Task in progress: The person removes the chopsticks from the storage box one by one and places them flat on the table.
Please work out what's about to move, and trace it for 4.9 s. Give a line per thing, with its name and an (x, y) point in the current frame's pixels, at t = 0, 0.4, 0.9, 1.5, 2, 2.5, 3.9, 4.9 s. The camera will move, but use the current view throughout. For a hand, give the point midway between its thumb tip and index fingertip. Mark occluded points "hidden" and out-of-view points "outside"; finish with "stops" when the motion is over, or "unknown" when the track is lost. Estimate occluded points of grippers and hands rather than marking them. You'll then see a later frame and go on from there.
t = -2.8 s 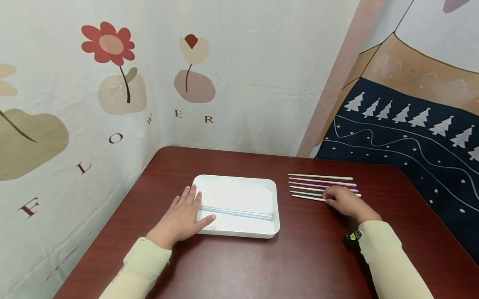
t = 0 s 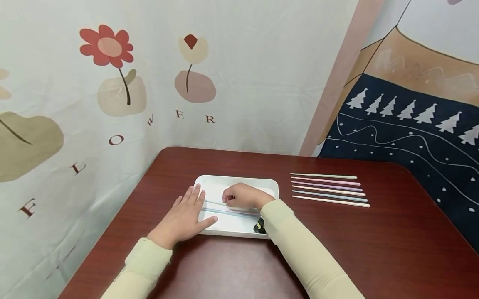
pale green chopstick: (238, 207) (235, 204) (234, 199) (237, 182) (261, 175) (321, 191) (331, 208) (332, 209)
left hand: (203, 205) (196, 207) (194, 207) (196, 208) (197, 212) (197, 212) (196, 210) (193, 207)
right hand: (220, 205) (221, 204) (222, 199) (223, 182) (253, 176) (310, 192) (314, 205) (263, 189)

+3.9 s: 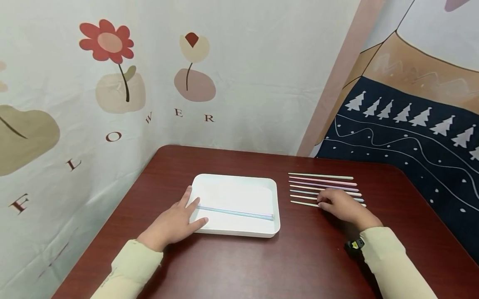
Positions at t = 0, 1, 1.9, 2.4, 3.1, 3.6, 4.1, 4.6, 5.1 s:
pink chopstick: (237, 212) (237, 212) (237, 212) (233, 207) (234, 205) (233, 200) (233, 185) (249, 177) (299, 184)
right hand: (312, 204) (263, 188) (218, 205) (214, 206) (215, 204) (215, 201) (215, 186) (235, 176) (284, 185)

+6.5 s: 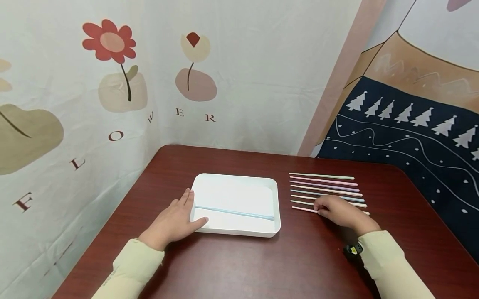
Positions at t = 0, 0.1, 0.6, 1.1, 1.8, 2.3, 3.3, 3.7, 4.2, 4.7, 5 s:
light blue chopstick: (234, 213) (234, 213) (234, 213) (234, 213) (234, 213) (235, 212) (234, 197) (237, 184) (275, 187) (306, 202) (321, 207)
right hand: (311, 212) (310, 213) (296, 198) (253, 189) (224, 204) (225, 211) (225, 198) (228, 185) (267, 188) (296, 201) (310, 208)

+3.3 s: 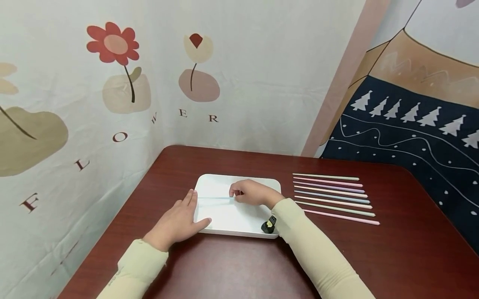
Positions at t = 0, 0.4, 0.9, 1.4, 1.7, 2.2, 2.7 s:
light blue chopstick: (237, 198) (240, 185) (278, 188) (309, 203) (325, 208) (339, 217) (342, 223)
right hand: (227, 199) (231, 186) (270, 189) (299, 203) (314, 209) (328, 218) (329, 222)

